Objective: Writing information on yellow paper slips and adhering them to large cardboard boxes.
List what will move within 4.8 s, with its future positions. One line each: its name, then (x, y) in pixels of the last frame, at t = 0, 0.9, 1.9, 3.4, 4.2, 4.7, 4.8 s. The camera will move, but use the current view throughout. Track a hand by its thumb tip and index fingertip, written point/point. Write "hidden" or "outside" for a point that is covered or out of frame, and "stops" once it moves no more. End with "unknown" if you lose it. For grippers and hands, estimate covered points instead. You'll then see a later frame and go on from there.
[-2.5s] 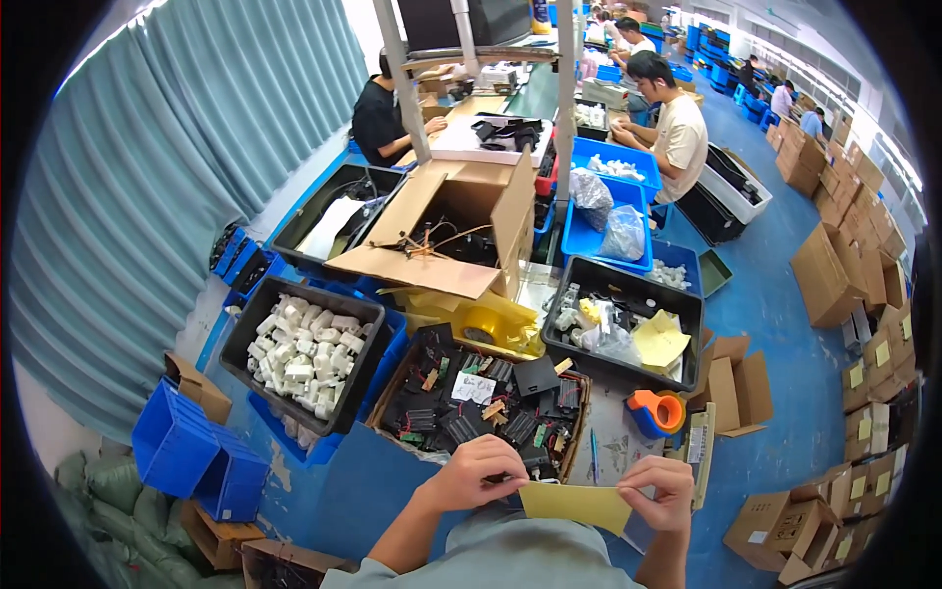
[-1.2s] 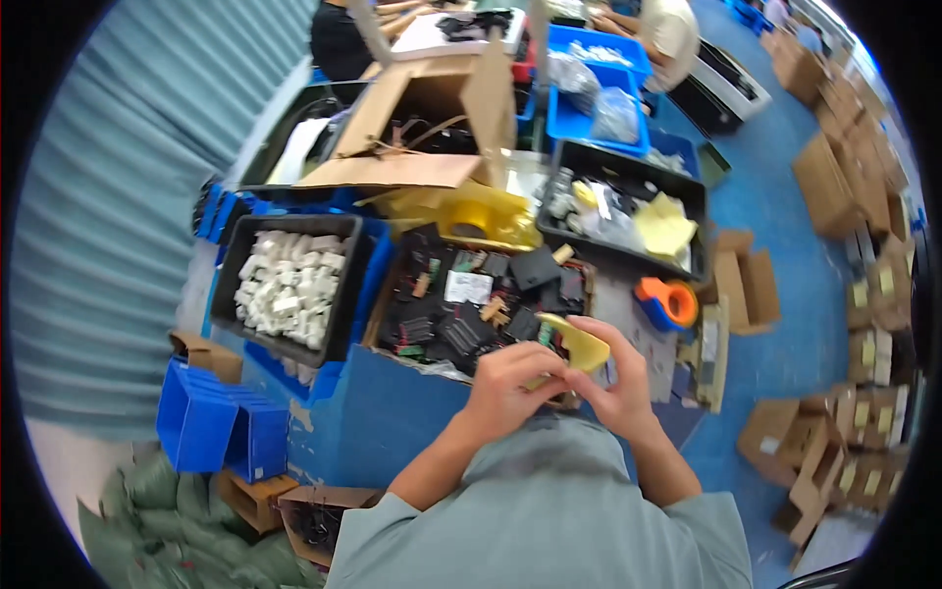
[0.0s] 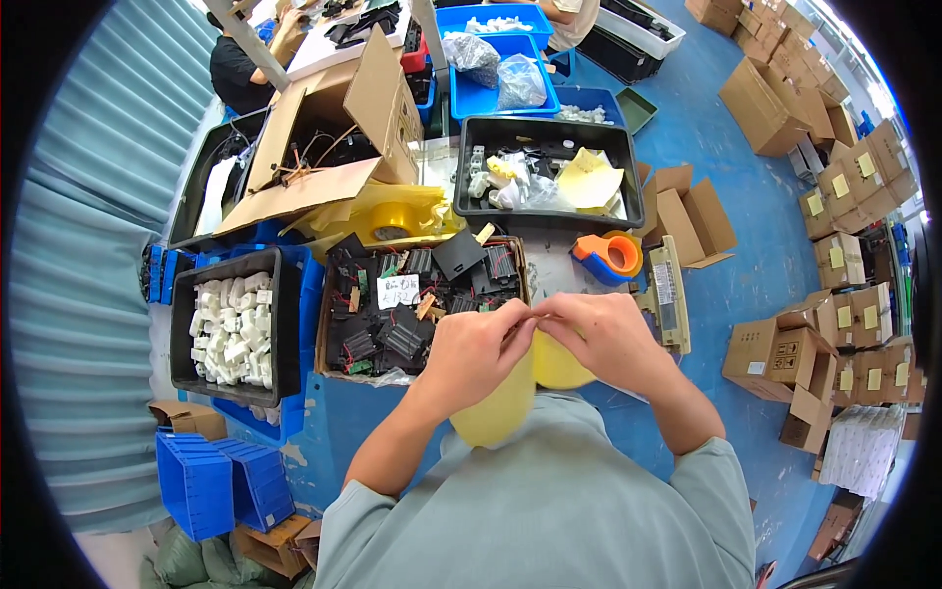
yellow paper slip: (559, 364) (552, 360) (590, 335) (654, 373) (596, 378) (594, 362) (595, 366)
yellow paper slip: (496, 403) (476, 409) (463, 350) (487, 159) stops
purple and teal pen: (556, 311) (556, 311) (556, 311) (556, 311) (556, 311) (619, 297) (632, 295)
left hand: (530, 327)/(525, 323) (513, 333)/(517, 333) (452, 305)/(457, 304) (526, 179)/(536, 168) (562, 379)/(566, 360) (561, 370)/(561, 345) (564, 373)/(568, 349)
right hand: (554, 325)/(552, 317) (564, 336)/(563, 332) (614, 314)/(609, 307) (664, 381)/(677, 363) (618, 309)/(618, 306) (590, 303)/(581, 288) (626, 281)/(617, 264)

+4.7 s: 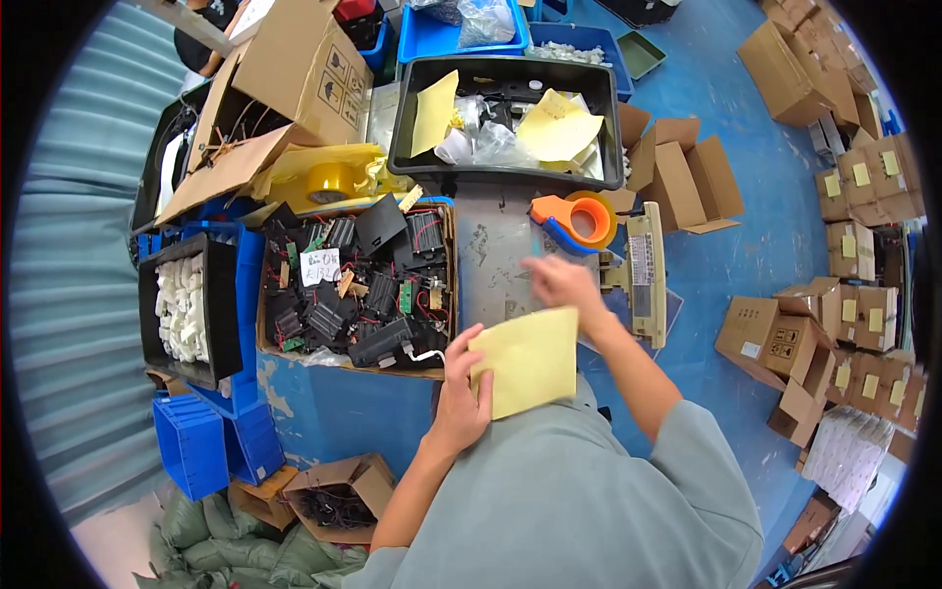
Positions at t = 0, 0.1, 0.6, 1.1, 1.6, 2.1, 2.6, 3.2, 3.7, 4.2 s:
yellow paper slip: (525, 362) (531, 364) (522, 308) (516, 290) (518, 288) stops
purple and teal pen: (563, 286) (581, 284) (530, 297) (525, 275) (507, 259) stops
left hand: (487, 367)/(484, 342) (495, 368)/(497, 344) (507, 319)/(502, 300) (516, 327)/(507, 304) stops
right hand: (543, 280)/(532, 262) (581, 260)/(570, 240) (538, 308)/(525, 292) (531, 284)/(524, 269) (506, 257)/(491, 253) (492, 264)/(504, 268) stops

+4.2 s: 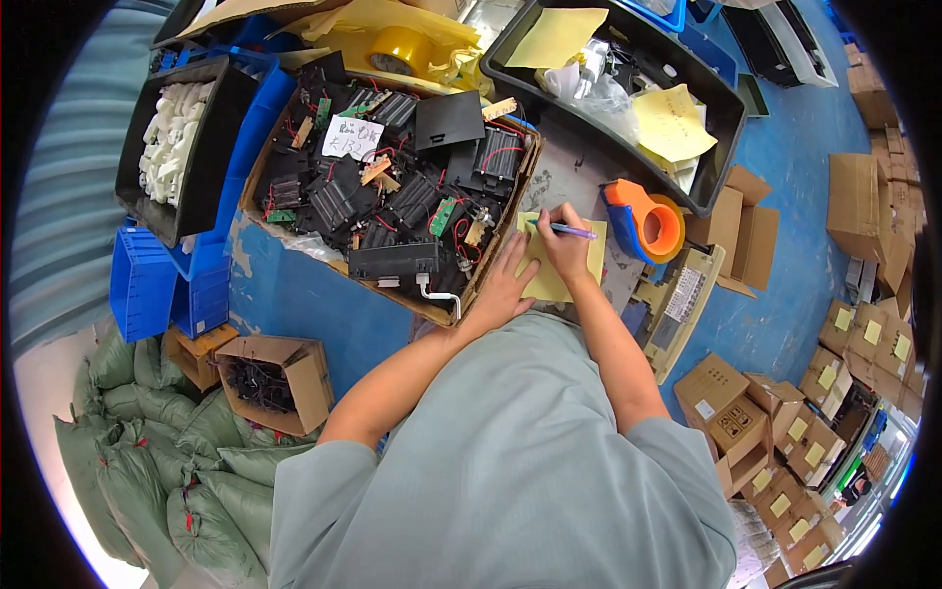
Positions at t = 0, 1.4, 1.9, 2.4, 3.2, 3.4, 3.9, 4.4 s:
purple and teal pen: (564, 228) (566, 230) (565, 233) (571, 233) (573, 232) (584, 227) (584, 242) (605, 244)
right hand: (541, 214)/(552, 226) (544, 217)/(556, 229) (544, 220)/(554, 230) (549, 217)/(560, 229) (554, 217)/(562, 228) (559, 213)/(565, 226) (564, 229)/(569, 238) (584, 225)/(584, 234)

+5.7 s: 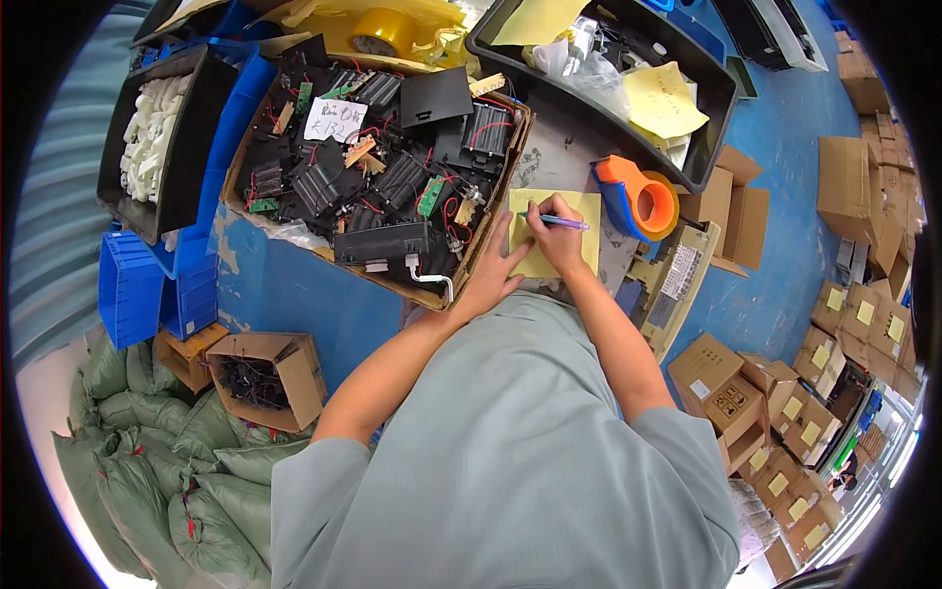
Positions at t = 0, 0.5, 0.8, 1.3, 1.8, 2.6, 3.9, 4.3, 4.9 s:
purple and teal pen: (555, 219) (557, 220) (556, 220) (558, 219) (560, 221) (569, 222) (574, 222) (572, 220) (593, 219)
right hand: (529, 208)/(542, 220) (530, 209)/(543, 219) (531, 209)/(543, 219) (535, 207)/(546, 217) (534, 207)/(546, 218) (543, 209)/(555, 220) (549, 207)/(560, 220) (550, 207)/(560, 220) (571, 205)/(578, 218)

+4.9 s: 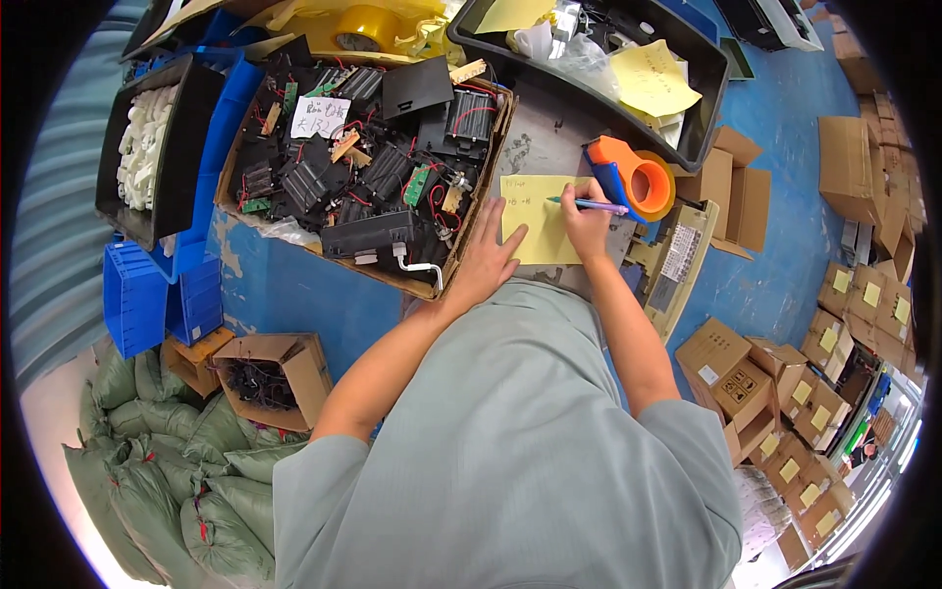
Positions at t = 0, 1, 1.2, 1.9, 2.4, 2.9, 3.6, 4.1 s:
purple and teal pen: (589, 203) (566, 211) (565, 211) (568, 212) (580, 210) (570, 212) stops
right hand: (565, 189)/(573, 203) (541, 198)/(555, 211) (541, 198)/(555, 211) (545, 199)/(556, 211) (557, 196)/(563, 209) (544, 200)/(556, 211) stops

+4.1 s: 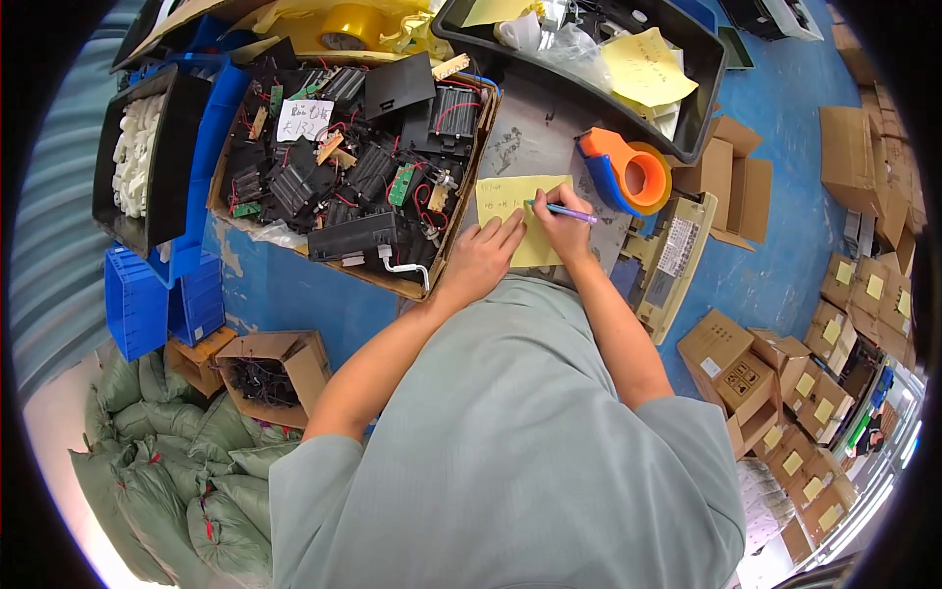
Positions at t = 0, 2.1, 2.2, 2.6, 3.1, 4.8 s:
purple and teal pen: (562, 211) (576, 209) (575, 208) (585, 208) stops
right hand: (537, 197)/(551, 209) (551, 195)/(561, 206) (551, 194)/(561, 206) (561, 192)/(570, 206) stops

